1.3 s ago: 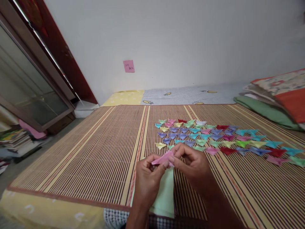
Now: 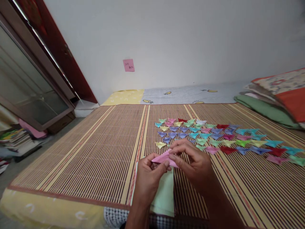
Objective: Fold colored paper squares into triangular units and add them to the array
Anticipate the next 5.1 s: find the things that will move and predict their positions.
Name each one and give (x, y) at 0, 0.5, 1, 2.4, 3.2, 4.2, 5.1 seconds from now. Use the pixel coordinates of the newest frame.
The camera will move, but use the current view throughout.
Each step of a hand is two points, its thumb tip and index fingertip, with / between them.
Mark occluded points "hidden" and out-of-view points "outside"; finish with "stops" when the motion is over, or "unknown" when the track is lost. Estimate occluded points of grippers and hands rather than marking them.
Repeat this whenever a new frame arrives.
pink origami paper: (165, 158) (166, 159) (165, 157) (159, 156) (167, 164) (170, 158) (165, 156)
left hand: (173, 161)/(168, 165) (174, 161)/(171, 165) (174, 159)/(170, 161) (164, 158)/(162, 164) (167, 160)/(167, 172) (167, 155)/(170, 158) (161, 151)/(167, 155)
right hand: (171, 153)/(171, 156) (173, 153)/(177, 159) (171, 150)/(173, 144) (167, 158)/(171, 165) (168, 156)/(173, 164) (170, 147)/(171, 155) (168, 147)/(167, 155)

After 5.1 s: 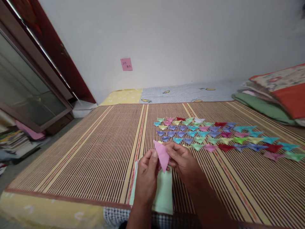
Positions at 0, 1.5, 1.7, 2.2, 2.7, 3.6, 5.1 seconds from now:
pink origami paper: (163, 155) (159, 157) (160, 153) (167, 157) (170, 166) (163, 160) (160, 155)
left hand: (159, 150)/(164, 154) (153, 157)/(162, 149) (160, 155)/(158, 145) (174, 160)/(173, 159) (170, 157)/(176, 165) (173, 157)/(170, 161) (159, 160)/(158, 153)
right hand: (165, 146)/(165, 154) (165, 151)/(164, 150) (165, 149)/(165, 148) (168, 146)/(169, 154) (166, 152)/(166, 157) (164, 151)/(165, 157) (167, 156)/(165, 154)

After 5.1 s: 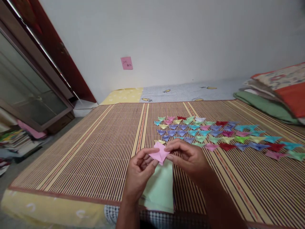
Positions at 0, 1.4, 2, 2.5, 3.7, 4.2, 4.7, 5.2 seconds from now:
pink origami paper: (161, 154) (159, 155) (157, 156) (157, 157) (157, 163) (158, 162) (162, 163) (156, 160)
left hand: (160, 159)/(159, 152) (156, 154)/(160, 151) (153, 150)/(152, 158) (154, 151)/(152, 156) (155, 152)/(154, 159) (154, 152)/(157, 161) (158, 154)/(159, 163) (153, 152)/(154, 162)
right hand: (168, 155)/(166, 153) (160, 153)/(161, 159) (162, 152)/(164, 158) (162, 151)/(165, 159) (160, 156)/(165, 164) (160, 153)/(159, 152) (162, 151)/(161, 156) (161, 154)/(161, 160)

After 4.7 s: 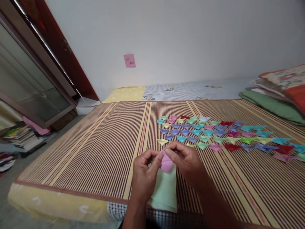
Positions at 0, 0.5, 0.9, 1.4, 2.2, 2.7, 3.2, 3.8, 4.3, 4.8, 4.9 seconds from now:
pink origami paper: (166, 162) (160, 158) (165, 160) (170, 160) (164, 158) (172, 158) (164, 152) (160, 156) (160, 152) (157, 151) (157, 151)
left hand: (162, 153)/(163, 162) (157, 151)/(157, 160) (168, 157)/(168, 164) (167, 155)/(163, 161) (162, 156)/(162, 159) (167, 159)/(167, 154) (161, 153)/(164, 152) (160, 157)/(162, 152) (155, 152)/(161, 153) (153, 150)/(157, 151) (154, 151)/(158, 152)
right hand: (166, 150)/(165, 155) (165, 153)/(165, 159) (167, 149)/(168, 157) (170, 146)/(172, 154) (170, 155)/(171, 159) (174, 154)/(176, 155) (163, 153)/(166, 150) (164, 155)/(159, 157) (162, 153)/(163, 157) (163, 151)/(165, 156) (162, 151)/(166, 156)

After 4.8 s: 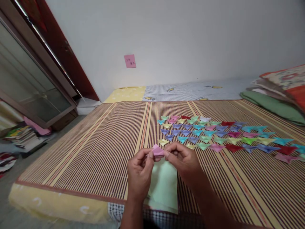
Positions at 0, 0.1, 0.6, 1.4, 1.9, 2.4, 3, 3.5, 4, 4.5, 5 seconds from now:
pink origami paper: (158, 151) (158, 151) (158, 153) (162, 157) (163, 154) (163, 156) (164, 155) (159, 152) (159, 151) (169, 156) (162, 152)
left hand: (154, 151)/(158, 152) (155, 151)/(159, 153) (156, 151)/(156, 158) (163, 154)/(163, 162) (166, 152)/(164, 153) (166, 152)/(166, 157) (162, 153)/(162, 160) (157, 151)/(157, 160) (155, 150)/(155, 157) (164, 153)/(166, 158) (157, 150)/(158, 158)
right hand: (163, 152)/(166, 156) (163, 151)/(167, 157) (163, 151)/(168, 159) (165, 152)/(166, 156) (168, 149)/(170, 153) (168, 150)/(169, 155) (167, 149)/(167, 151) (163, 154)/(164, 160) (165, 153)/(164, 156) (169, 147)/(171, 154) (160, 155)/(161, 158)

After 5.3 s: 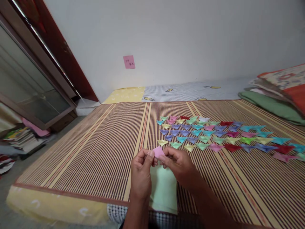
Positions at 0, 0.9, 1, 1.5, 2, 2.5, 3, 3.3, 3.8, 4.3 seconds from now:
pink origami paper: (159, 153) (157, 151) (157, 152) (155, 153) (157, 155) (160, 150) (156, 158) (152, 157) (158, 150) (155, 149)
left hand: (153, 150)/(154, 160) (155, 152)/(157, 141) (154, 152)/(157, 142) (156, 154)/(157, 145) (155, 156)/(161, 143) (157, 151)/(157, 145) (155, 149)/(153, 148) (150, 149)/(147, 149) (154, 150)/(150, 152) (156, 149)/(154, 144)
right hand: (158, 157)/(159, 165) (160, 152)/(158, 164) (160, 153)/(158, 165) (157, 154)/(158, 166) (162, 157)/(160, 155) (169, 151)/(161, 152) (163, 153)/(155, 151) (155, 161)/(149, 149) (162, 153)/(158, 149) (160, 155)/(156, 152)

